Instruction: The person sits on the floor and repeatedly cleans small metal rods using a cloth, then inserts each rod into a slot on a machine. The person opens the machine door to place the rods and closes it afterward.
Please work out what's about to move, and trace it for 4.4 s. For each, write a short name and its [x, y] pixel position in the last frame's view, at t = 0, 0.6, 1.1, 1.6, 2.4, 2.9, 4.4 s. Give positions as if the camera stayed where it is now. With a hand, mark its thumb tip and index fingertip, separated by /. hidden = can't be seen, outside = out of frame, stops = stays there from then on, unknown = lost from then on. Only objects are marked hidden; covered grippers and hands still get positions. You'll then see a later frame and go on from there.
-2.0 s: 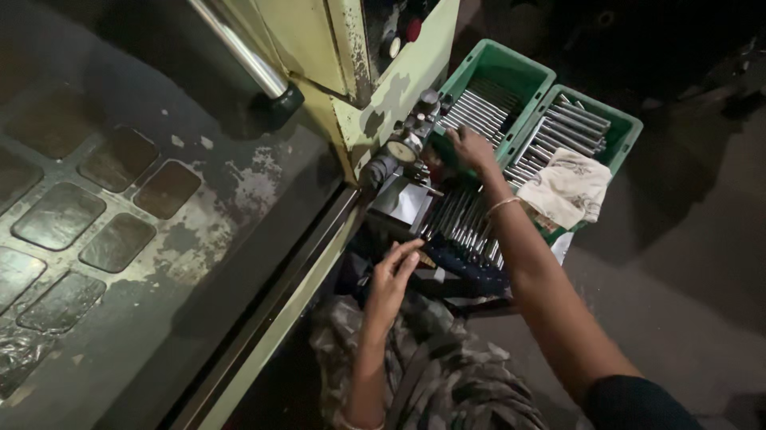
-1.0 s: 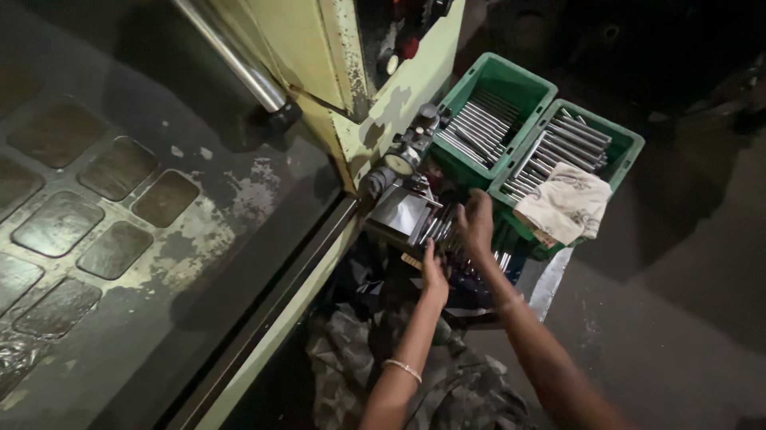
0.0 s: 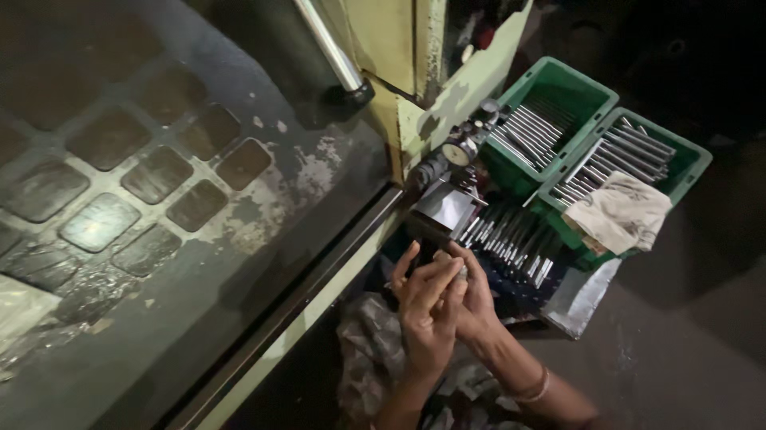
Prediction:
small steel rod: [452, 271] [402, 304] [405, 314] [411, 317] [418, 319] [411, 297] [457, 338]
left hand: [458, 283]/[456, 266] [372, 279]/[374, 252] [354, 295]/[353, 278] [377, 302]/[380, 287] [394, 312]/[393, 289] [419, 310]/[401, 269] [422, 315]/[419, 308]
right hand: [459, 245]/[459, 267] [383, 299]/[381, 279] [387, 305]/[380, 293] [388, 309]/[383, 306] [397, 316]/[390, 323] [434, 264]/[418, 279] [437, 317]/[433, 322]

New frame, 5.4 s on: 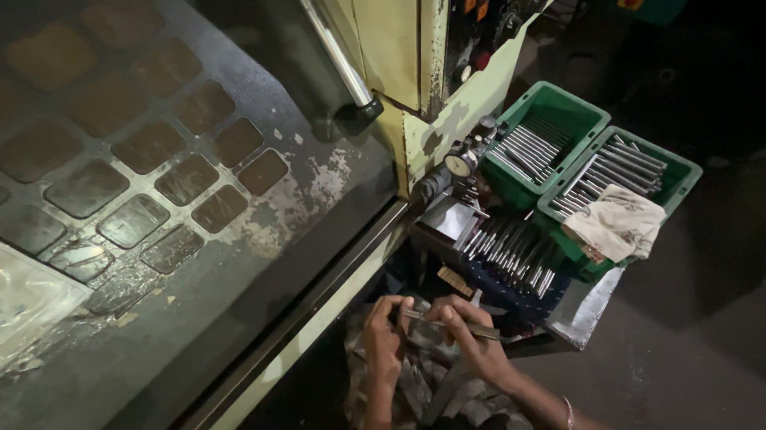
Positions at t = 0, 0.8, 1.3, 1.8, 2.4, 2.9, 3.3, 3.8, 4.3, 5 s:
small steel rod: [450, 324] [439, 329] [435, 319] [431, 311] [422, 313] [422, 290] [421, 296] [419, 281] [405, 270] [405, 238]
left hand: [410, 296]/[404, 301] [410, 322]/[405, 315] [402, 326]/[405, 304] [401, 310]/[401, 298] [391, 316]/[386, 280] [395, 304]/[399, 293] [379, 279]/[390, 288] [376, 287]/[381, 274] [386, 277]/[397, 270] [362, 227]/[372, 228]
right hand: [446, 308]/[432, 318] [432, 314]/[422, 329] [426, 303]/[417, 319] [423, 294]/[415, 312] [412, 302]/[400, 314] [426, 265]/[409, 289] [411, 279]/[400, 294] [424, 259]/[406, 279] [409, 249]/[405, 266] [413, 220]/[391, 231]

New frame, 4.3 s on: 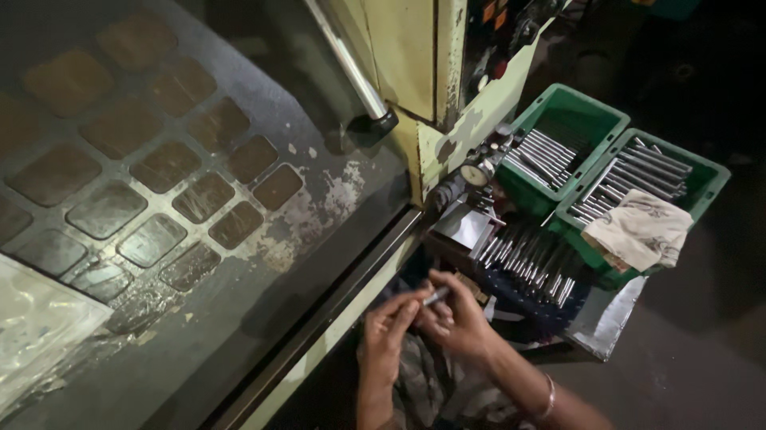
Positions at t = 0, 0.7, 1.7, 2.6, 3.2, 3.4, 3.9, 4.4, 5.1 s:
small steel rod: [434, 296] [438, 268] [459, 252] [444, 220] [432, 220] [441, 225] [451, 226] [480, 244] [499, 259]
left hand: [416, 305]/[427, 297] [392, 257]/[402, 257] [342, 207]/[341, 200] [318, 123]/[280, 94] [329, 134]/[323, 112] [330, 142]/[324, 119] [329, 139]/[310, 99] [324, 110]/[294, 85] [382, 57]/[379, 61]
right hand: [437, 272]/[434, 292] [445, 247]/[422, 259] [459, 238]/[437, 229] [444, 209]/[424, 195] [442, 203]/[406, 200] [448, 208]/[417, 203] [457, 211]/[427, 205] [483, 230]/[452, 220] [503, 244]/[469, 237]

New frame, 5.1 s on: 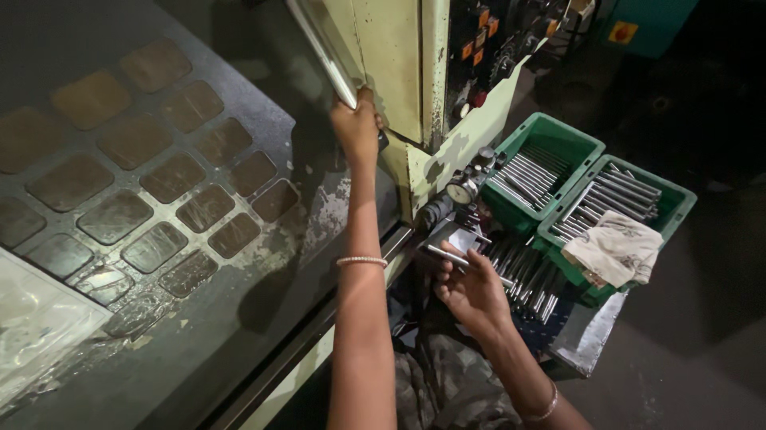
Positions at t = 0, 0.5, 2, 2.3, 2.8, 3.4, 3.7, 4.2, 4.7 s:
gray sliding machine door with steel handle: [230, 208] [225, 206] [215, 212] [217, 212] [215, 216] [157, 253] [102, 291] outside outside
small steel rod: [469, 265] [454, 269] [457, 271] [460, 272] [467, 274] [449, 261] [431, 249] [374, 241] [256, 221]
left hand: [368, 89]/[366, 92] [358, 89]/[349, 86] [347, 91]/[344, 92] [350, 89]/[344, 90] [349, 94]/[340, 94] [304, 128]/[301, 130] [262, 155]/[262, 174] [133, 241]/[124, 255] [5, 296]/outside
right hand: [473, 252]/[444, 246] [457, 256]/[430, 251] [457, 262]/[441, 259] [461, 260]/[451, 268] [467, 260]/[458, 266] [451, 249]/[443, 258] [433, 237]/[424, 246] [372, 230]/[366, 239] [255, 202]/[250, 224]

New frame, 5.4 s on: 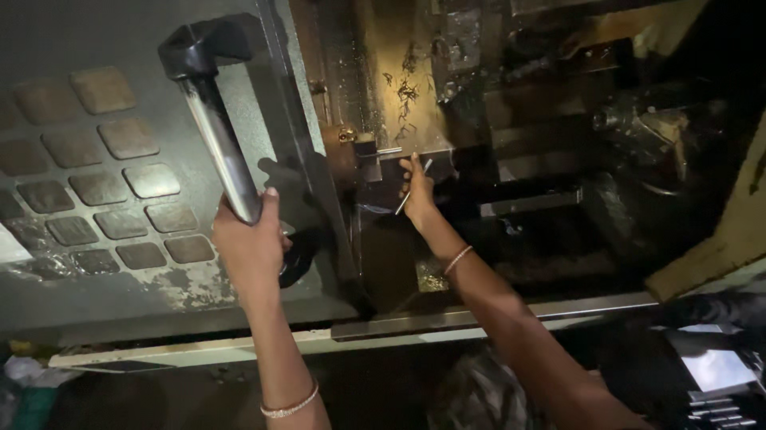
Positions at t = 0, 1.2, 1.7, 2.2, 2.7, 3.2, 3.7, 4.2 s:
gray sliding machine door with steel handle: [132, 225] [131, 214] [125, 212] [123, 211] [129, 205] [130, 205] [163, 193] [150, 207]
small steel rod: [414, 186] [397, 167] [391, 167] [396, 157] [379, 144] [377, 144] [390, 139] [388, 145]
small steel rod: [388, 152] [386, 150] [385, 151] [413, 142] [411, 153] [409, 165] [416, 168] [411, 174]
left hand: [270, 189]/[262, 197] [266, 182]/[257, 187] [265, 184]/[255, 190] [261, 179]/[252, 186] [263, 179]/[256, 187] [266, 177]/[258, 187] [288, 169]/[276, 178] [282, 177]/[269, 185]
right hand: [414, 143]/[396, 153] [384, 129]/[382, 140] [382, 127]/[378, 145] [419, 104]/[402, 117] [366, 123]/[365, 135] [388, 136]/[396, 137] [396, 134]/[403, 137] [394, 131]/[399, 134]

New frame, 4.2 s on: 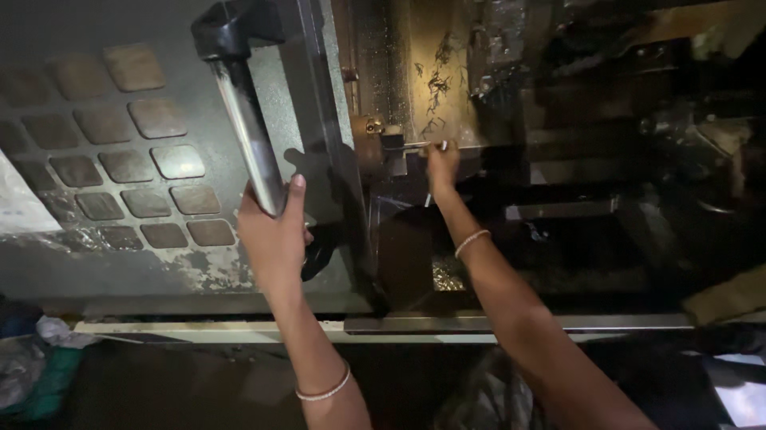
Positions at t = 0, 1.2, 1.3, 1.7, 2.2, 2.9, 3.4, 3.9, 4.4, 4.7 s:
gray sliding machine door with steel handle: [156, 204] [220, 342] [261, 345] [471, 345] [649, 283] [669, 280] [611, 266] [610, 248] [600, 237] [600, 236]
small steel rod: [415, 146] [510, 235] hidden hidden hidden hidden hidden hidden hidden hidden
small steel rod: [436, 174] [588, 368] [628, 389] outside outside outside outside outside outside outside
left hand: [298, 179]/[284, 185] [431, 287]/[404, 274] [496, 289]/[453, 273] outside outside outside outside outside outside outside
right hand: [422, 130]/[427, 133] [596, 314]/[593, 311] [633, 335]/[630, 332] outside outside outside outside outside outside outside

